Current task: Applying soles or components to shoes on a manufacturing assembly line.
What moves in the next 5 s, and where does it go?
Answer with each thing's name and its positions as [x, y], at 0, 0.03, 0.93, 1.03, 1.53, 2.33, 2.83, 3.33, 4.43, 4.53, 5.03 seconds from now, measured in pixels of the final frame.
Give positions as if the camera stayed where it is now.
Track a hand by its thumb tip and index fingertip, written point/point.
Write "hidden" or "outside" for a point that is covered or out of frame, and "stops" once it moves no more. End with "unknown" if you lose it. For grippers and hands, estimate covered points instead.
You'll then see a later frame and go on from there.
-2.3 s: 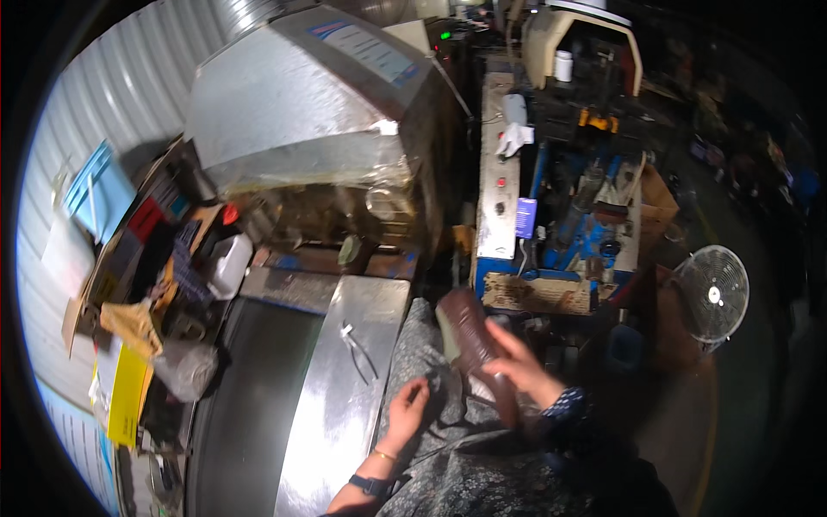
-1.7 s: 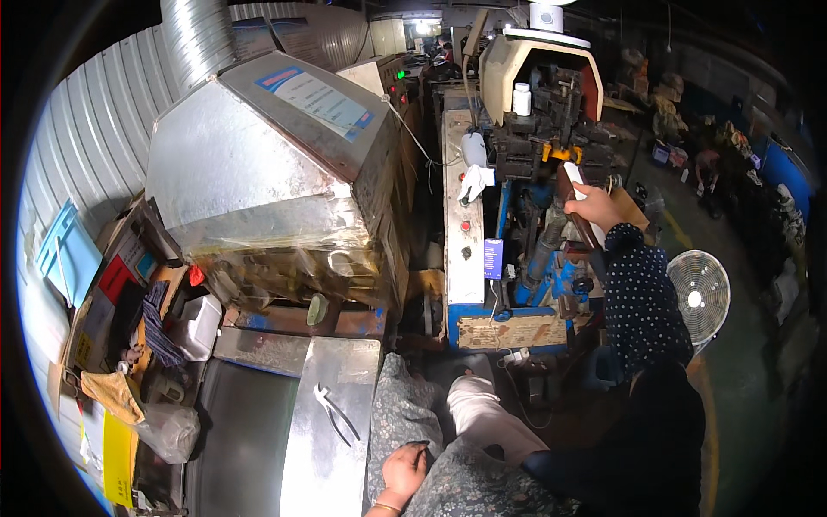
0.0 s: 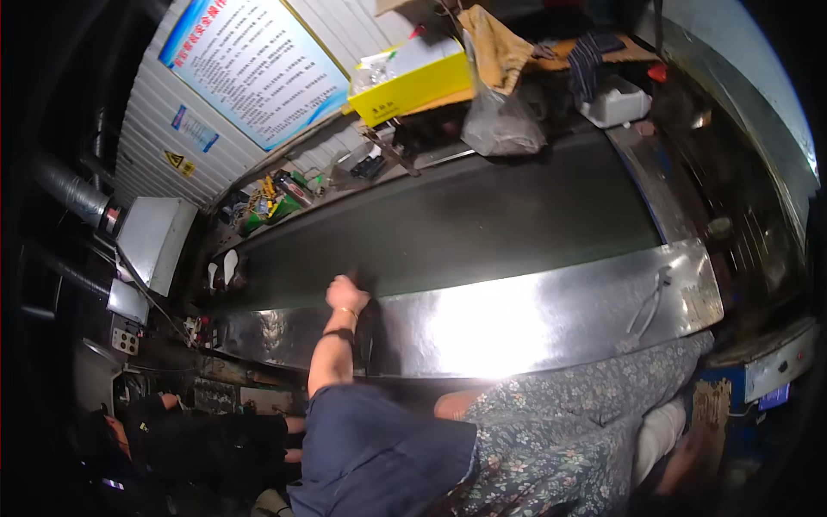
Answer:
brown leather shoe on a green last: [358, 282] [371, 281] [593, 335] [658, 389] [640, 444] [624, 419] [639, 412] [635, 390] [626, 321] stops
left hand: [359, 293]/[346, 286] [369, 299]/[360, 289] [564, 387]/[563, 319] [600, 422]/[633, 355] [689, 378]/[677, 399] [644, 391]/[655, 368] [663, 348]/[670, 350] [636, 376]/[641, 343] [615, 390]/[627, 367] [646, 400]/[656, 380] [621, 438]/[630, 409]
right hand: [693, 438]/[702, 429] [684, 438]/[693, 430] [687, 344]/[692, 320] [728, 355]/[733, 325] [644, 413]/[663, 400] [644, 404]/[633, 405] [649, 407]/[650, 395] [642, 391]/[653, 382] unknown

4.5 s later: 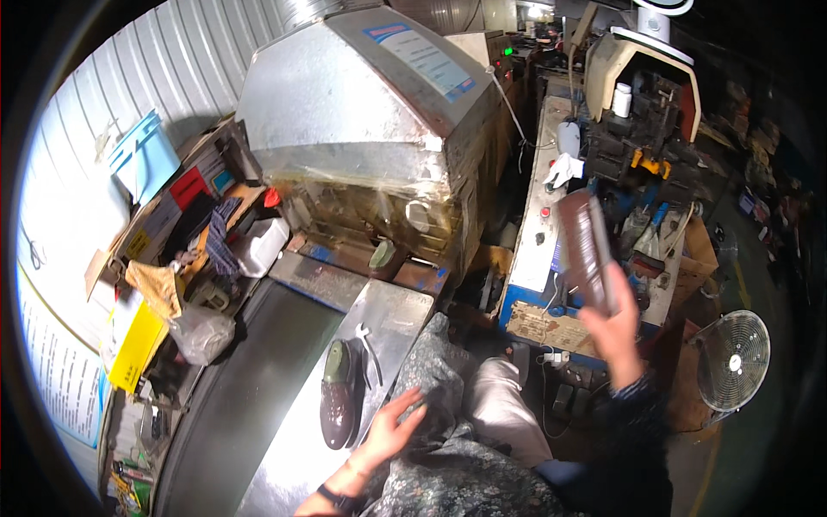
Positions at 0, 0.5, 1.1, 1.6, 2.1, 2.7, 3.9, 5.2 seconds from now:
brown leather shoe on a green last: [587, 252] [407, 457] [423, 264] [418, 256] stops
brown leather shoe on a green last: [339, 394] [339, 394] [345, 381] [416, 357] [670, 216] [657, 218] [670, 215] hidden
left hand: [420, 411]/[417, 392] [446, 442]/[432, 422] [357, 401]/[327, 380] [401, 383]/[402, 360] [415, 443]/[420, 424] [414, 425]/[416, 419] [417, 418]/[419, 411] [308, 469]/[300, 464]
right hand: [585, 314]/[609, 269] [449, 475]/[437, 423] [422, 285]/[434, 260] [440, 382]/[442, 349] [663, 238]/[673, 209] [648, 248]/[655, 223] [661, 232]/[666, 207] unknown

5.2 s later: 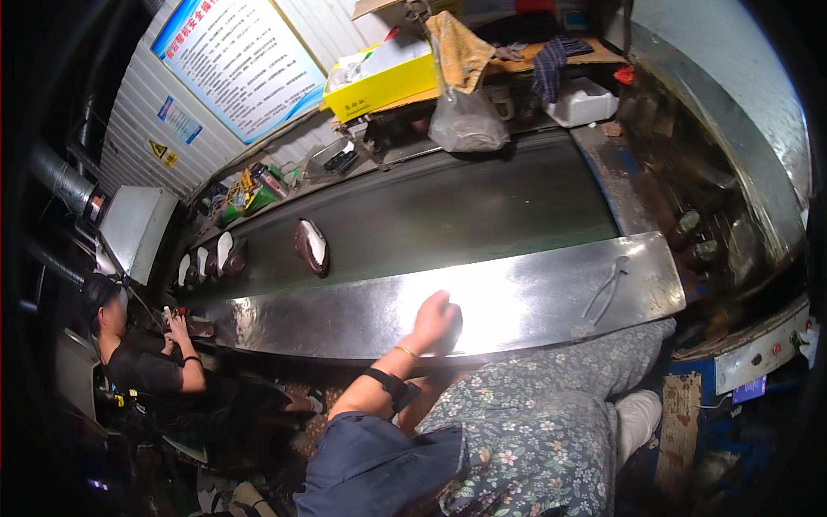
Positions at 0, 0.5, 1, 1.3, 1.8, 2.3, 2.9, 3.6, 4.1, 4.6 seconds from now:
brown leather shoe on a green last: [311, 247] [317, 237] [370, 231] [542, 264] [595, 411] [607, 418] [612, 414] [609, 382] [616, 378] [601, 366]
left hand: [453, 309]/[450, 298] [328, 259]/[313, 265] [385, 241]/[388, 241] [494, 295]/[500, 294] [651, 340]/[643, 357] [633, 356]/[636, 364] [622, 340]/[628, 349] [620, 361]/[630, 342] [620, 311]/[633, 323] [585, 358]/[585, 327]

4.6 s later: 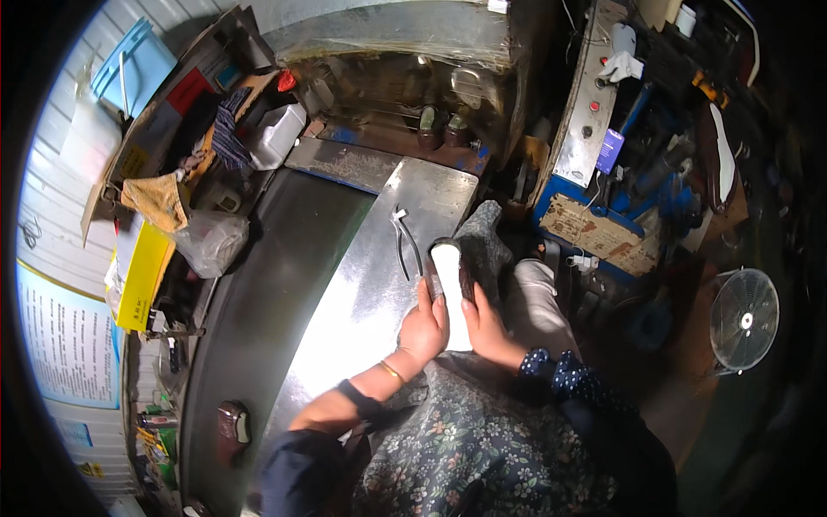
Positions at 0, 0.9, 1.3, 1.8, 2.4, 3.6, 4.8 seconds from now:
brown leather shoe on a green last: [717, 155] [719, 133] [539, 227] [403, 307] [359, 185] [396, 129] [396, 129]
brown leather shoe on a green last: [451, 297] [376, 267] [376, 267] [376, 267] [376, 267] [379, 273] [381, 348]
left hand: [443, 302]/[418, 284] [418, 328]/[394, 292] [426, 248]/[453, 247] [362, 315]/[397, 300] [331, 190]/[341, 186] [387, 301]/[353, 269] [465, 290]/[461, 253]
right hand: [464, 305]/[473, 281] [703, 168]/[716, 139] [539, 291]/[561, 236] [461, 353]/[437, 350] [416, 310]/[408, 296] [418, 306]/[424, 303] [424, 292]/[425, 294]

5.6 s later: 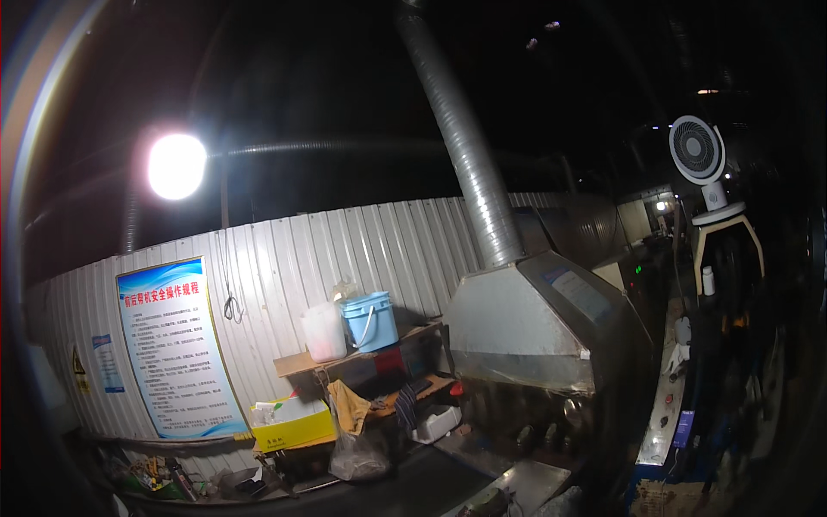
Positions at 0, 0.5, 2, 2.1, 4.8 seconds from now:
brown leather shoe on a green last: [483, 503] [483, 503] [476, 500] [479, 499] [723, 349]
left hand: [543, 509]/[555, 487] outside/[552, 504] [487, 516]/[477, 505] [487, 514]/[478, 506] outside
right hand: outside outside outside outside [718, 389]/[729, 357]

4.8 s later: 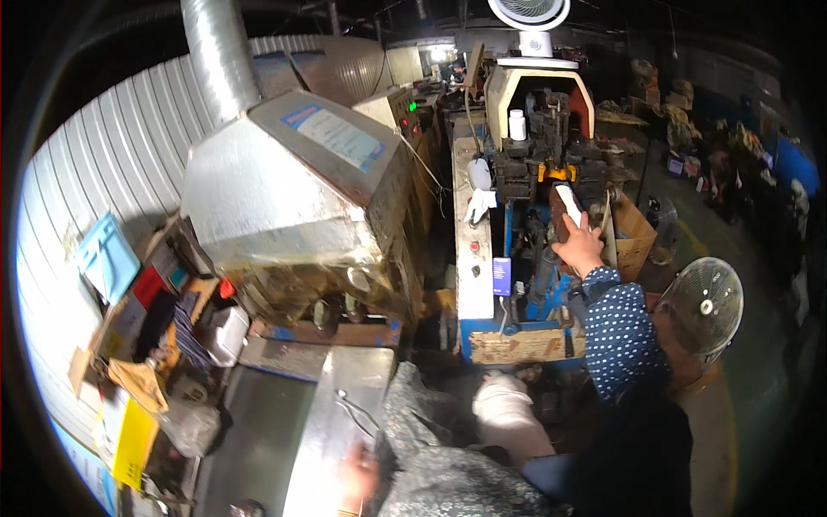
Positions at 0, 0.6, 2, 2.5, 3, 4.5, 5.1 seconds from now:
brown leather shoe on a green last: [567, 215] [559, 201] hidden hidden hidden [373, 422] [435, 396]
left hand: [355, 465]/[344, 451] [392, 461]/[383, 449] unknown

